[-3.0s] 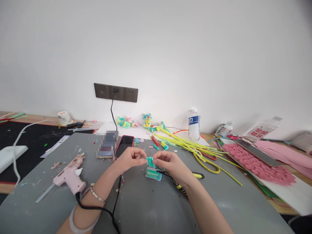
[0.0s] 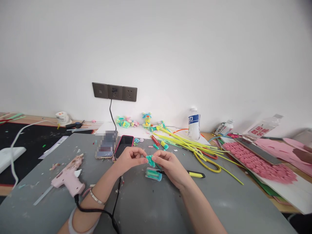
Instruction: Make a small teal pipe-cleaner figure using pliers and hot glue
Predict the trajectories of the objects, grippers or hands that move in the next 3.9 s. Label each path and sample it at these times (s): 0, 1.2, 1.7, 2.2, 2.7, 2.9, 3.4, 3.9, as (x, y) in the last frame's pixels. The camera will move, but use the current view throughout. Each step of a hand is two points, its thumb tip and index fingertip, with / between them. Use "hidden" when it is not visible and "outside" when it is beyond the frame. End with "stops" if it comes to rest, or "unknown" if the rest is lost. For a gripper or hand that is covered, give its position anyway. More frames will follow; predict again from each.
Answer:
left hand: (149, 159)/(146, 160) (148, 157)/(144, 157) (148, 157)/(144, 158) (148, 158)/(144, 158) (150, 162)/(146, 161) (150, 163)/(146, 161) (150, 164)/(145, 162) (151, 167)/(144, 164)
right hand: (151, 156)/(154, 161) (152, 155)/(152, 157) (149, 156)/(151, 161) (149, 157)/(150, 162) (149, 158)/(151, 159) (149, 161)/(152, 162) stops

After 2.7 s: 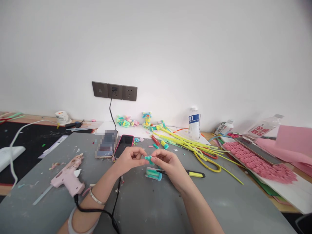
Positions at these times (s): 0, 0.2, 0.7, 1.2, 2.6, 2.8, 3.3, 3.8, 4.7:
teal pipe-cleaner loop cluster: (149, 159) (149, 161) (149, 163) (148, 164) (149, 160) (150, 158) (148, 153) (148, 159) (148, 159)
left hand: (150, 161)/(146, 160) (150, 162)/(146, 161) (150, 163)/(145, 162) (151, 167)/(144, 164) (148, 163)/(148, 152) (149, 163)/(149, 153) (140, 144)/(140, 145) (141, 145)/(143, 146) (141, 144)/(142, 149)
right hand: (149, 158)/(151, 159) (149, 161)/(152, 161) (150, 161)/(152, 164) (149, 162)/(151, 166) (155, 159)/(157, 161) (156, 158)/(159, 161) (153, 152)/(152, 153) (159, 145)/(157, 147) (164, 152)/(166, 153)

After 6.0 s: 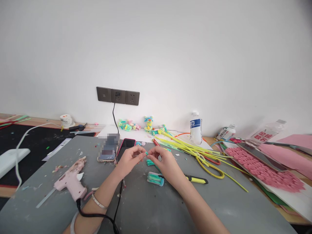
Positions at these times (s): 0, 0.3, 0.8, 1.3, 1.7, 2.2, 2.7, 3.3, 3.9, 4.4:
pink hot glue gun: (71, 181) (71, 181) (71, 181) (71, 181) (71, 181) (72, 170) (158, 146) (175, 170) (172, 168) (173, 168)
small teal pipe-cleaner piece: (147, 154) (144, 150) (144, 150) (142, 149) (146, 152) (148, 155) (146, 154) (143, 153) stops
left hand: (147, 153)/(146, 156) (144, 148)/(144, 151) (144, 150)/(143, 152) (144, 150)/(142, 151) (145, 152)/(144, 152) (146, 154)/(145, 156) (142, 152)/(140, 152) (143, 153)/(141, 155) stops
right hand: (148, 155)/(148, 158) (147, 154)/(147, 151) (145, 153)/(146, 157) (144, 151)/(144, 149) (53, 213)/(73, 178) (70, 191)/(77, 173) (156, 157)/(145, 159) (177, 173)/(161, 181) (175, 172)/(161, 182) (174, 172)/(161, 181)

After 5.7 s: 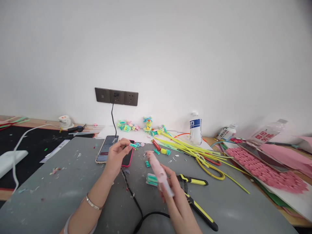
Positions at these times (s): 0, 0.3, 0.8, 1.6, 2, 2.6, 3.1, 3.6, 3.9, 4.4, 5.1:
pink hot glue gun: (159, 173) (136, 182) (133, 184) stops
small teal pipe-cleaner piece: (134, 146) (124, 140) (133, 147) (137, 150) (138, 151) stops
small teal pipe-cleaner piece: (157, 152) (157, 152) (157, 152) (156, 152) (155, 151) (151, 147) (143, 153) stops
left hand: (132, 145)/(130, 147) (125, 141)/(121, 140) (132, 147)/(130, 146) (136, 149)/(134, 150) (138, 150)/(135, 151) (140, 153)/(139, 154) stops
right hand: (160, 184)/(156, 169) (145, 195)/(143, 174) (147, 188)/(145, 184) (159, 151)/(157, 152) (159, 152)/(158, 152) (153, 148)/(154, 152) (145, 154)/(146, 157) (145, 154)/(145, 157) (145, 155)/(145, 158) (145, 155)/(147, 159) (144, 153)/(143, 155)

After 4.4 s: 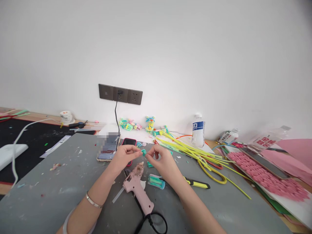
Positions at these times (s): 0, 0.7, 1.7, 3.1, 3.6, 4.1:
small teal pipe-cleaner piece: (143, 153) (143, 152) (144, 151) (144, 151) (145, 151) (139, 148)
left hand: (143, 152)/(141, 154) (144, 152)/(141, 154) (143, 151)/(141, 153) (142, 152)/(141, 154) (142, 152)/(141, 154) (138, 149)/(136, 149)
right hand: (148, 155)/(150, 159) (147, 153)/(147, 155) (147, 153)/(146, 156) (148, 153)/(147, 156) (147, 152)/(147, 156) (145, 196)/(144, 197)

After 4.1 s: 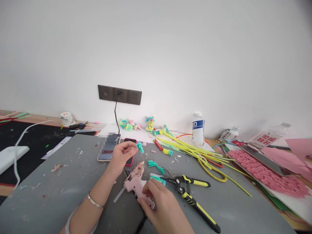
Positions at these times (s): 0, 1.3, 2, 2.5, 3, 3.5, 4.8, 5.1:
pink hot glue gun: (136, 184) (179, 175) (175, 174) (175, 175) (174, 175) (173, 177) (74, 170) (78, 171)
small teal pipe-cleaner piece: (139, 148) (141, 154) (143, 156) (142, 154) (141, 152) (140, 150) (152, 161) (152, 161)
small teal pipe-cleaner piece: (141, 148) (143, 154) (145, 157) (144, 155) (143, 152) (142, 150) (153, 161) (153, 160)
left hand: (139, 149)/(136, 149) (142, 153)/(137, 155) (143, 154)/(140, 156) (142, 153)/(139, 155) (141, 152)/(137, 154) (140, 149)/(135, 154) (152, 160)/(149, 163) unknown
right hand: (146, 195)/(145, 196) (182, 183)/(162, 179) (178, 181)/(160, 183) (177, 183)/(161, 187) (176, 183)/(161, 189) (176, 185)/(160, 188) (80, 177)/(85, 157) (134, 161)/(133, 159)

